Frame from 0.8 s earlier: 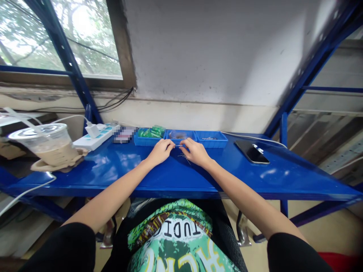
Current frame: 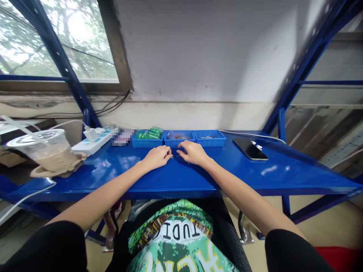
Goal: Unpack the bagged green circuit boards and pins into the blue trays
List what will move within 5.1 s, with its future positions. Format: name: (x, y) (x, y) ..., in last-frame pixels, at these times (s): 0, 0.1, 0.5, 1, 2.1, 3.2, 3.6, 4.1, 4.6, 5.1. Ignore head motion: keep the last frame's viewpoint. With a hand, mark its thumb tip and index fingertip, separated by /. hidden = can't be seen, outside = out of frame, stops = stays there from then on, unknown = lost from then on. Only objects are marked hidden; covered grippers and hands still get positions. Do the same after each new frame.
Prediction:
thin metal pin: hidden hidden hidden (176, 150) (180, 145) (179, 145) (178, 145) (210, 132) hidden hidden
left hand: (171, 155)/(170, 156) (176, 154)/(175, 155) (175, 153)/(173, 154) (165, 154)/(165, 153) (177, 147)/(178, 151) (176, 145)/(177, 144) (174, 143)/(175, 147) (198, 155)/(195, 150) (178, 151)/(183, 150) (175, 153)/(181, 150)
right hand: (178, 151)/(179, 148) (179, 154)/(180, 151) (178, 156)/(178, 154) (182, 152)/(181, 150) (182, 145)/(183, 148) (183, 146)/(182, 147) (182, 147)/(181, 147) (210, 132)/(212, 133) (190, 153)/(189, 152) (186, 153)/(184, 154)

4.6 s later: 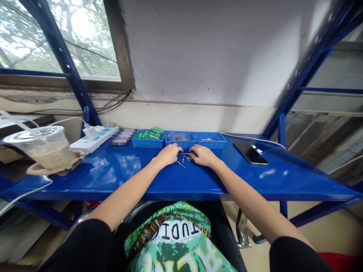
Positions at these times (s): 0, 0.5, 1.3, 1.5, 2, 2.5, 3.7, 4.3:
thin metal pin: (185, 153) (182, 152) (185, 142) (184, 143) (196, 137) hidden hidden hidden
thin metal pin: hidden hidden hidden hidden (176, 154) (179, 150) (199, 131) hidden
left hand: (177, 152)/(183, 151) (175, 154)/(181, 151) (181, 141)/(182, 143) (181, 141)/(183, 142) (169, 153)/(170, 154) (178, 151)/(178, 152) (171, 152)/(170, 152) unknown
right hand: (190, 154)/(189, 153) (186, 154)/(184, 155) (189, 142)/(189, 144) (187, 142)/(190, 150) (195, 138)/(197, 144) (182, 151)/(183, 150) (200, 133)/(202, 136) (179, 162)/(177, 152)

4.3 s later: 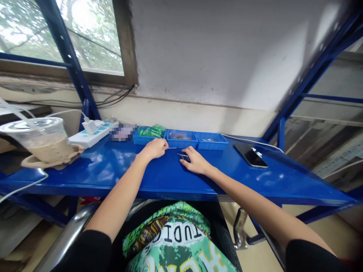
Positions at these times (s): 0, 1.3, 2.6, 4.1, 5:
right hand: (181, 162)/(179, 152) (182, 144)/(182, 146) (187, 141)/(188, 148) (190, 140)/(190, 141) (187, 145)/(186, 146)

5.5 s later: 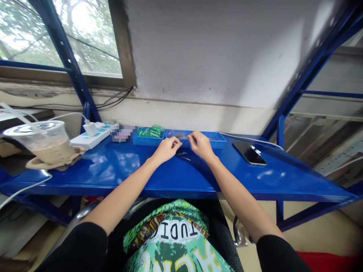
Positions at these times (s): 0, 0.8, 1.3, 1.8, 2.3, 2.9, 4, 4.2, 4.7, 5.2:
thin metal pin: hidden hidden hidden (183, 154) (179, 148) (182, 144) (179, 145) (180, 143) (201, 129) hidden
thin metal pin: hidden hidden hidden (185, 158) (185, 158) (185, 158) (185, 158) (185, 158) (187, 157) (180, 144)
left hand: (181, 144)/(181, 146) (182, 157)/(182, 154) (185, 159)/(184, 158) (179, 153)/(179, 154) (174, 149)/(174, 151) (179, 144)/(179, 146) (174, 143)/(178, 144) (177, 141)/(178, 141) (187, 155)/(184, 154) (177, 143)/(180, 143)
right hand: (191, 136)/(190, 139) (186, 141)/(186, 143) (184, 143)/(185, 146) (185, 144)/(185, 147) (182, 150)/(182, 149) (184, 142)/(187, 149) (183, 147)/(182, 147) (182, 145)/(183, 148) (203, 131)/(204, 133) (183, 145)/(183, 146)

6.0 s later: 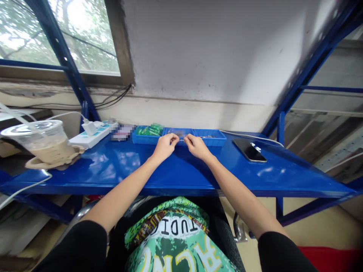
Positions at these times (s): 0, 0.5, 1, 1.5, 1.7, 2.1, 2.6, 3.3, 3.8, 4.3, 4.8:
blue plastic tray: (180, 134) (180, 134) (180, 134) (180, 135) (184, 138) (184, 135) (182, 133) (182, 131) (184, 133) (182, 128) (184, 122)
blue plastic tray: (210, 138) (210, 138) (210, 138) (211, 136) (212, 137) (216, 136) (208, 134) (204, 134) (204, 136) (205, 135) (204, 130)
clear bags of pins: (180, 134) (180, 134) (180, 134) (179, 133) (185, 136) (184, 134) (183, 133) (185, 140) (186, 145) (182, 148) (182, 148)
pile of metal pins: (209, 137) (209, 137) (209, 137) (210, 136) (210, 136) (215, 136) (207, 135) (201, 136) (201, 140) (200, 143) (202, 149)
left hand: (178, 140)/(180, 140) (177, 143)/(180, 142) (177, 142)/(179, 142) (185, 146)/(182, 136) (185, 139)/(180, 138) (192, 151)/(187, 143) (176, 140)/(180, 135) (187, 137)/(188, 135) (185, 145)/(186, 131) (177, 141)/(179, 119) (181, 120)/(180, 110)
right hand: (184, 139)/(184, 143) (183, 142)/(182, 141) (184, 139)/(183, 140) (198, 134)/(201, 141) (211, 134)/(213, 141) (221, 138)/(222, 138) (217, 131)/(222, 131) (205, 134)/(209, 131) (205, 139)/(206, 132) (210, 141)/(210, 132) (212, 142)/(207, 134)

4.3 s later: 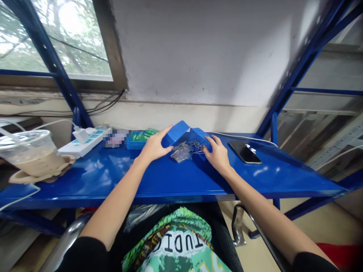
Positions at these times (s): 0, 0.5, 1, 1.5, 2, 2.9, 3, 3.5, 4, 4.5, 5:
blue plastic tray: (140, 142) (140, 142) (140, 142) (140, 142) (140, 142) (140, 142) (140, 142) (147, 141) (153, 140) (163, 138) (138, 128)
blue plastic tray: (176, 134) (179, 127) (178, 130) (178, 129) (175, 129) (177, 128) (175, 130) stops
blue plastic tray: (200, 141) (198, 135) (201, 133) (210, 129) (198, 129) stops
bagged green circuit boards: (143, 136) (143, 136) (143, 136) (143, 136) (143, 136) (143, 136) (143, 136) (147, 137) (160, 142) (177, 150) (169, 154)
pile of metal pins: (196, 147) (199, 155) stops
left hand: (172, 146)/(173, 124) (175, 125)/(175, 115) (171, 128)/(165, 114) (176, 134)/(184, 131) (174, 136)/(180, 133) (176, 128)/(178, 120) (168, 124)/(167, 115) (143, 143)/(139, 127) unknown
right hand: (206, 145)/(205, 136) (208, 146)/(203, 138) (215, 142)/(208, 135) (221, 127)/(225, 126) (208, 129)/(212, 128) (207, 127)/(212, 128) (207, 127)/(212, 128) (206, 127)/(213, 127) (191, 124)/(197, 122) (192, 130)/(195, 131) (183, 132)/(185, 132)

